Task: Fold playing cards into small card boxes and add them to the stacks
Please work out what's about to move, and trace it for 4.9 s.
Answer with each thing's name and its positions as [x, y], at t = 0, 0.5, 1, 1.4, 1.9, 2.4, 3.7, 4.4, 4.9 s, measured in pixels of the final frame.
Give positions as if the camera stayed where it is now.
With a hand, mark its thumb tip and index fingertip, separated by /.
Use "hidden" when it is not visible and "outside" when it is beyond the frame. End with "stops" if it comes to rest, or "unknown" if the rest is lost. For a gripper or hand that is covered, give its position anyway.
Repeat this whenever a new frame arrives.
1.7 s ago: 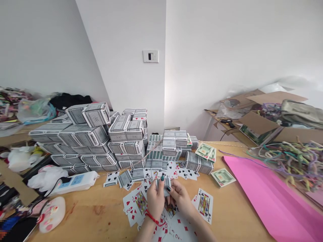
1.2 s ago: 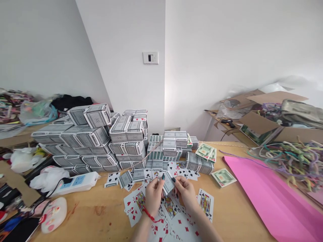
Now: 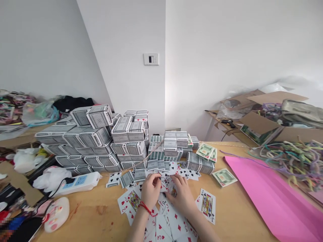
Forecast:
pair of playing cards, black queen and red number card: [164, 184] [165, 180] [167, 179] [168, 181] [165, 180] [166, 178] [172, 175] [164, 175] [165, 175]
left hand: [159, 180]/[161, 177] [160, 181]/[166, 180] [161, 183]/[168, 180] [160, 186]/[168, 179] [159, 185]/[165, 173] [157, 183]/[164, 173] [163, 178]/[164, 180] [158, 173]/[158, 185] [163, 176]/[158, 188]
right hand: [169, 192]/[169, 177] [173, 184]/[167, 182] [175, 180]/[173, 178] [178, 182]/[175, 177] [177, 191]/[170, 176] [178, 188]/[174, 174] [185, 176]/[183, 174] [179, 177]/[176, 178] [171, 184]/[169, 183]

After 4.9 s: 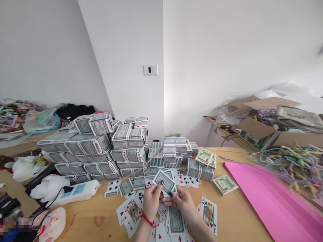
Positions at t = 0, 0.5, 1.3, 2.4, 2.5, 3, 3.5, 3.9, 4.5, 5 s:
pair of playing cards, black queen and red number card: [165, 183] [167, 186] [173, 183] [170, 190] [170, 190] [171, 188] [169, 190] [169, 188] [168, 190] [167, 187]
left hand: [162, 184]/[158, 197] [159, 182]/[158, 180] [165, 188]/[163, 193] [165, 188]/[165, 184] [164, 187]/[164, 190] [166, 187]/[160, 203] [160, 187]/[165, 180] [165, 188]/[164, 185] [163, 185]/[161, 192] [164, 187]/[162, 187]
right hand: [171, 192]/[169, 190] [170, 191]/[170, 197] [173, 187]/[170, 201] [174, 187]/[176, 194] [174, 187]/[176, 194] [177, 184]/[174, 187] [179, 184]/[174, 185] [174, 187]/[175, 183] [174, 187]/[178, 192] [173, 187]/[172, 189]

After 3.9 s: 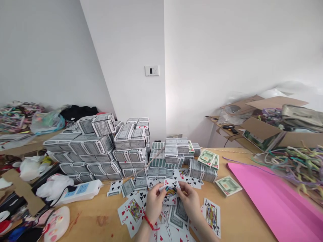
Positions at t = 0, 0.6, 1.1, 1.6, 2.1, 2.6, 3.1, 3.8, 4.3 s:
left hand: [166, 189]/[166, 185] [165, 185]/[163, 192] [166, 187]/[164, 187] [170, 190]/[171, 188] [166, 188]/[163, 196] [166, 188]/[163, 196] [162, 187]/[166, 190] stops
right hand: [176, 188]/[177, 183] [176, 187]/[180, 192] [175, 188]/[174, 190] [180, 185]/[176, 190] [177, 188]/[175, 196] [176, 188]/[177, 197] [177, 189]/[179, 199] stops

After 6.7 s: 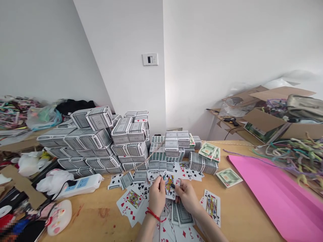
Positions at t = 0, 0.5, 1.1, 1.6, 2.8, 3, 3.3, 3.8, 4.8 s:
left hand: [164, 179]/[164, 188] [165, 180]/[164, 192] [166, 181]/[166, 191] [165, 182]/[165, 191] [165, 183]/[167, 190] [166, 183]/[167, 189] [173, 188]/[170, 183] [168, 179]/[167, 178] [166, 178]/[165, 179]
right hand: [172, 184]/[175, 189] [173, 183]/[175, 190] [175, 182]/[176, 187] [176, 180]/[174, 186] [173, 189]/[175, 190] [170, 188]/[176, 192] [170, 192]/[173, 194] [169, 191]/[169, 195] [166, 191]/[166, 193]

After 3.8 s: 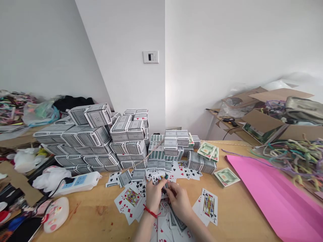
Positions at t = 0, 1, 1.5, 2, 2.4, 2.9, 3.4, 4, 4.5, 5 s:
pair of playing cards, black queen and red number card: [164, 186] [164, 186] [164, 186] [166, 181] [167, 181] [167, 182] [167, 182] [169, 184] [168, 186] [170, 188]
left hand: [166, 178]/[165, 177] [164, 177]/[164, 177] [163, 177]/[164, 176] [159, 174]/[165, 175] [164, 179]/[165, 182] [163, 179]/[162, 166] [163, 179]/[163, 168] [165, 180]/[165, 169] [162, 177]/[165, 173] [165, 179]/[168, 176]
right hand: [167, 189]/[168, 194] [164, 190]/[164, 192] [165, 191]/[164, 191] [172, 181]/[170, 188] [171, 182]/[169, 181] [172, 182]/[173, 168] [172, 183]/[173, 170] [176, 177]/[174, 179] [175, 179]/[174, 182] [175, 179]/[175, 179]

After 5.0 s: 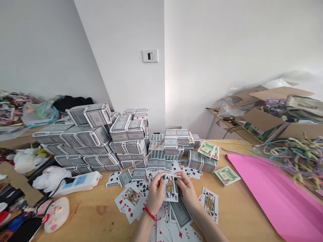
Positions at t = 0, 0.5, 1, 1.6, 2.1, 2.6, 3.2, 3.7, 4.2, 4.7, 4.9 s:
pair of playing cards, black queen and red number card: [171, 188] [172, 190] [170, 194] [171, 195] [171, 190] [170, 192] [170, 192] [171, 194] [171, 186] [173, 185] [174, 186]
left hand: [165, 179]/[168, 176] [165, 182]/[168, 182] [164, 183]/[165, 185] [166, 184]/[169, 185] [169, 180]/[165, 188] [167, 179]/[168, 187] [167, 180]/[166, 189] [169, 183]/[167, 191] [170, 179]/[167, 185] [170, 181]/[164, 189] [170, 181]/[169, 185]
right hand: [175, 179]/[175, 179] [175, 181]/[176, 182] [176, 179]/[174, 185] [173, 183]/[172, 189] [173, 180]/[170, 184] [176, 178]/[175, 185] [173, 182]/[173, 193] [174, 183]/[170, 187] [176, 176]/[174, 182] [177, 176]/[174, 180] [176, 176]/[176, 184]

